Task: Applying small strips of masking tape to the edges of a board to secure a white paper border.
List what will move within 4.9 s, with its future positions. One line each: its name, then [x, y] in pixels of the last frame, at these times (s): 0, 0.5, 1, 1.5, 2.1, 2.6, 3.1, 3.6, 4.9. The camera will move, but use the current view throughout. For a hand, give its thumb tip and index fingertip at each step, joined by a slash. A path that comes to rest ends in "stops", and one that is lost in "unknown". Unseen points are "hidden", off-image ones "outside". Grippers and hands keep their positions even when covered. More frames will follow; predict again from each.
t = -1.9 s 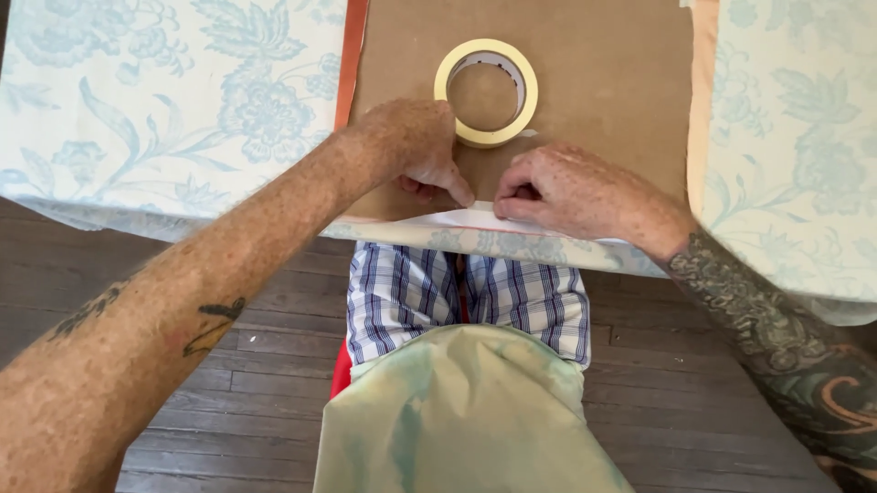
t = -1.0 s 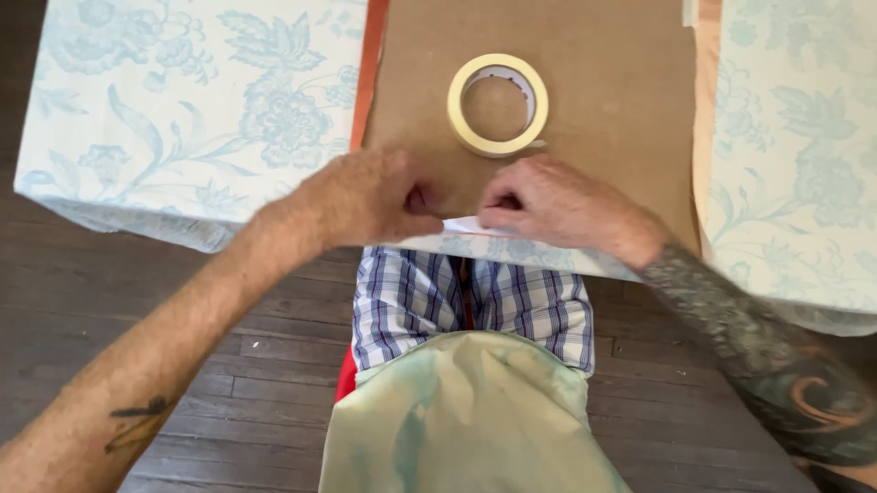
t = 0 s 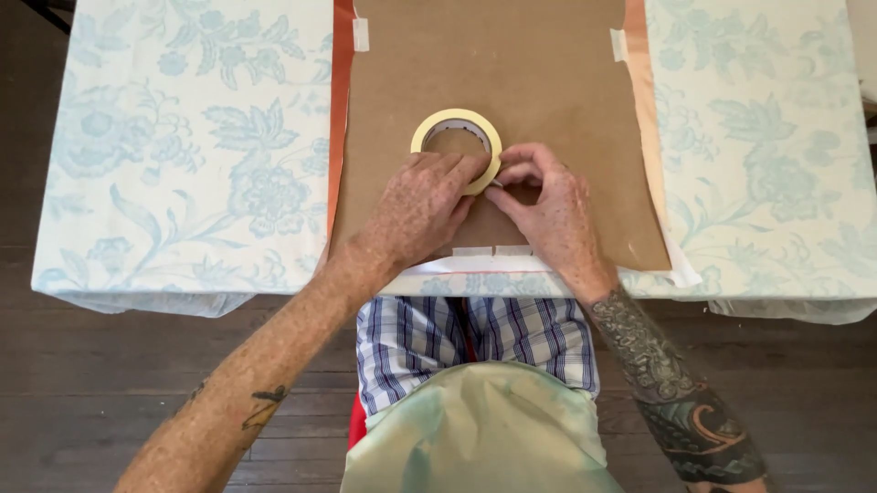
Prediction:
roll of masking tape: [456, 149] [479, 151] [484, 149] [471, 151] [457, 153] stops
strip of masking tape: hidden [534, 190] [560, 185] [544, 186] [477, 249] [448, 251] [432, 255] stops
white and orange paper sheet: [486, 264] [486, 264] [486, 264] [486, 264] [486, 264] [448, 263] [442, 261] stops
left hand: [470, 199]/[478, 178] [509, 195]/[523, 187] [529, 179]/[526, 182] [506, 147]/[514, 147] [409, 247]/[391, 233] [395, 269]/[389, 266] [400, 263]/[388, 258] stops
right hand: [483, 197]/[498, 156] [551, 202]/[551, 171] [532, 182]/[542, 171] [524, 182]/[533, 180] [480, 265]/[473, 219] [453, 254]/[450, 239] [431, 257]/[432, 245] [433, 261]/[436, 241] [435, 262]/[440, 241]

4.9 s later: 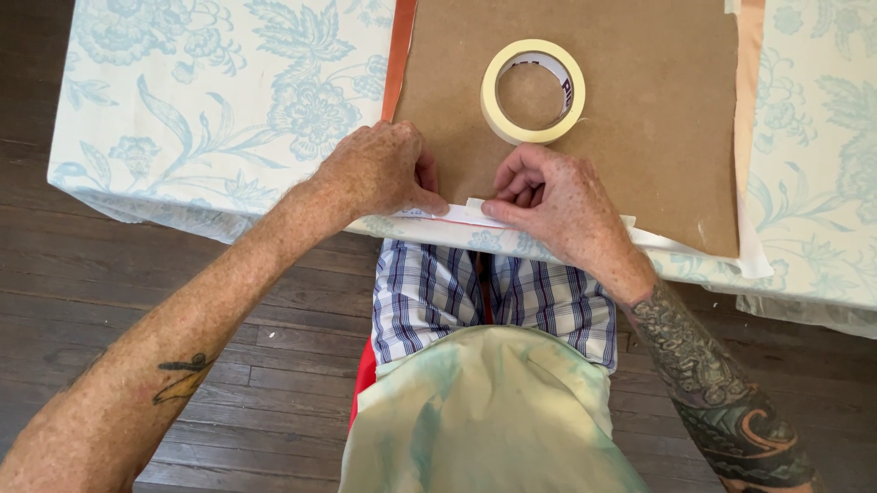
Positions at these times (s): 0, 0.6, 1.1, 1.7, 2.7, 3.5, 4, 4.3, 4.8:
left hand: [443, 209]/[434, 200] [444, 206]/[434, 200] [444, 206]/[434, 200] [446, 211]/[435, 202] [457, 217]/[436, 205] [470, 204]/[467, 208] [466, 206]/[465, 207] [468, 207]/[466, 209] [465, 204]/[459, 207]
right hand: [487, 211]/[495, 189] [466, 213]/[486, 189] [483, 218]/[499, 192] [508, 216]/[513, 186] [494, 216]/[490, 203] [497, 214]/[502, 211] [496, 197]/[509, 204] [495, 217]/[507, 215] [497, 219]/[506, 215]

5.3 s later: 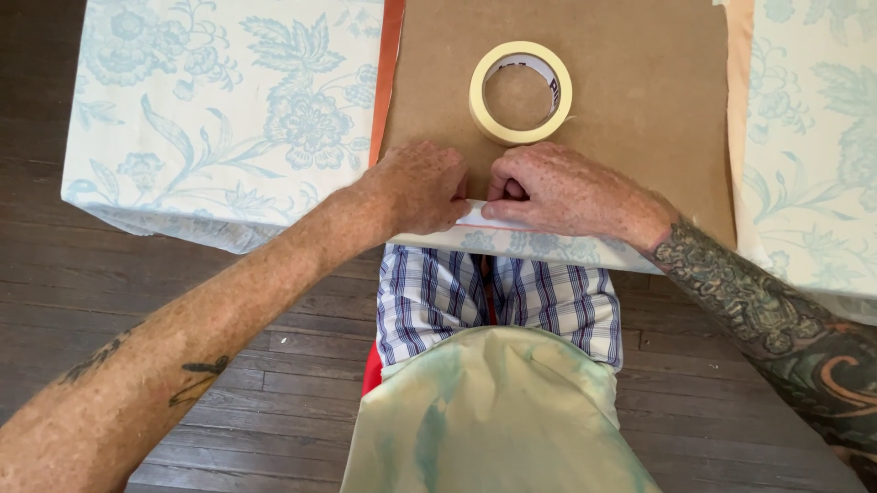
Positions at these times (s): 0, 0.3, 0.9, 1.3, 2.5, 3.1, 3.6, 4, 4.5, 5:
strip of masking tape: [478, 205] [475, 204] [479, 204] [478, 204] [486, 203] [466, 199] [468, 203] [499, 204] stops
white and orange paper sheet: [477, 218] [477, 217] [492, 221] [500, 221] [508, 214] [497, 216] [504, 218] [528, 224] stops
left hand: [458, 201]/[445, 213] [457, 197]/[442, 201] [462, 203]/[453, 188] [464, 215]/[446, 181] [465, 207]/[434, 187] [440, 158]/[432, 164] [448, 162]/[434, 168] [346, 242]/[373, 200] [408, 210]/[406, 179] [545, 137]/[564, 102]
right hand: [488, 216]/[501, 207] [486, 216]/[496, 209] [486, 217]/[495, 201] [487, 216]/[499, 187] [500, 207]/[510, 211] [472, 209]/[492, 219] [470, 200]/[485, 208] [565, 211]/[552, 208] [645, 191]/[642, 160] [577, 119]/[588, 80]

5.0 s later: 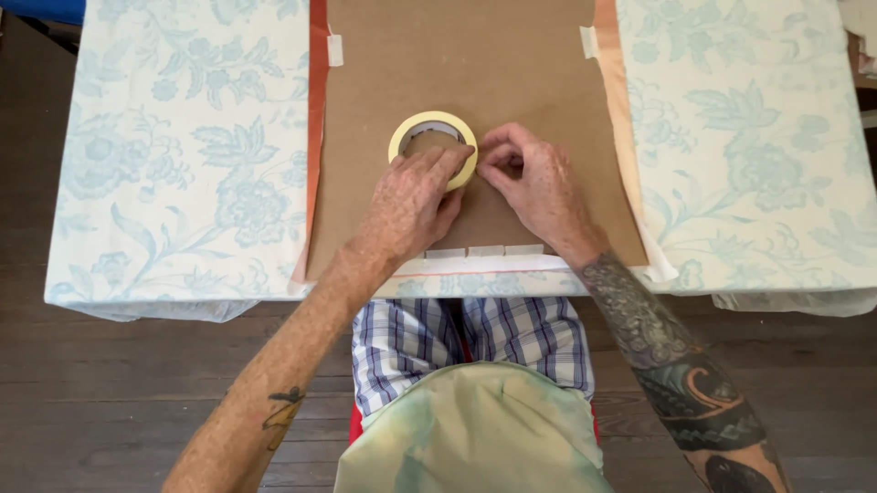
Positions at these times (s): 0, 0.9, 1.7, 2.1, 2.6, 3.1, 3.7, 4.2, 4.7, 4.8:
roll of masking tape: [433, 149] [478, 157] [488, 152] [472, 155] stops
strip of masking tape: hidden [549, 185] [634, 191] [672, 242] [645, 244] [669, 217] [667, 222] [663, 212] stops
white and orange paper sheet: [480, 266] [480, 266] [480, 266] [480, 266] [424, 271] [429, 272] stops
left hand: [459, 193]/[466, 162] [522, 186]/[524, 184] [526, 182]/[535, 172] [538, 243]/[554, 209] [574, 269]/[567, 266] [572, 262]/[567, 262] stops
right hand: [479, 175]/[480, 143] [533, 188]/[535, 179] [605, 202]/[628, 175] [639, 304]/[679, 236] [657, 278]/[644, 243] [657, 267]/[669, 205] [664, 269]/[676, 215] [671, 257]/[664, 205] [657, 271]/[673, 211] [655, 267]/[677, 203]

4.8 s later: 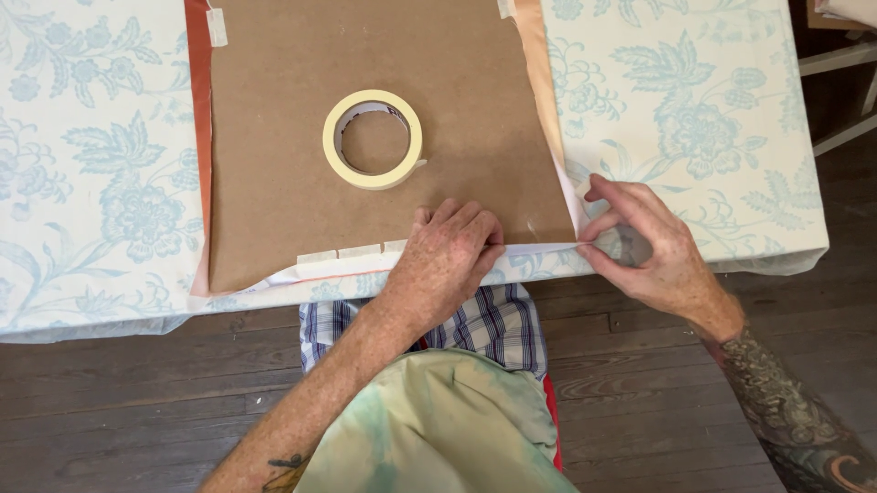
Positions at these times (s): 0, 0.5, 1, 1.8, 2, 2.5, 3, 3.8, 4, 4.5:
strip of masking tape: [585, 188] [593, 168] [598, 164] [496, 240] [488, 235] [481, 244] stops
white and orange paper sheet: [370, 264] [382, 262] [396, 261] stops
left hand: [498, 245]/[491, 248] [496, 247]/[492, 237] [572, 334]/[579, 261] [582, 319]/[586, 256] [574, 305]/[587, 255] [577, 302]/[587, 258] stops
right hand: [577, 248]/[591, 179] [581, 238]/[597, 159] [583, 236]/[599, 157] [517, 241]/[496, 200] [497, 232]/[493, 231] [474, 244]/[479, 240] [479, 244]/[485, 234] stops

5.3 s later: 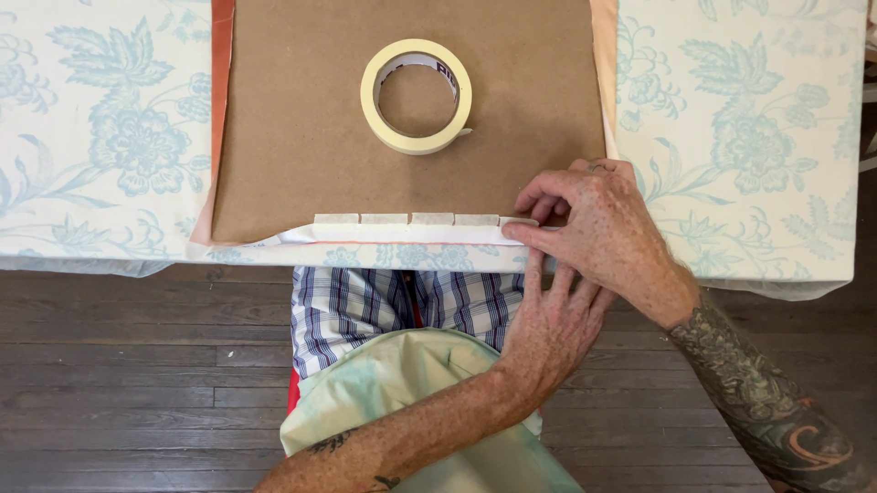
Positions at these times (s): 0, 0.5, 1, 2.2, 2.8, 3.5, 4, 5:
white and orange paper sheet: [414, 234] [415, 234] [414, 235] [411, 233] [413, 233] [512, 234] [507, 236] [515, 235]
left hand: [597, 303]/[618, 263] [595, 296]/[618, 257] [597, 292]/[620, 255] [602, 309]/[620, 266] [602, 306]/[621, 263] [506, 224]/[507, 218] [506, 221]/[504, 218] [511, 224]/[494, 225]
right hand: [507, 230]/[516, 214] [532, 203]/[543, 187] [528, 233]/[538, 202] [537, 239]/[527, 203] [523, 236]/[521, 223] [525, 235]/[528, 223] [528, 235]/[527, 229] [529, 235]/[538, 232]

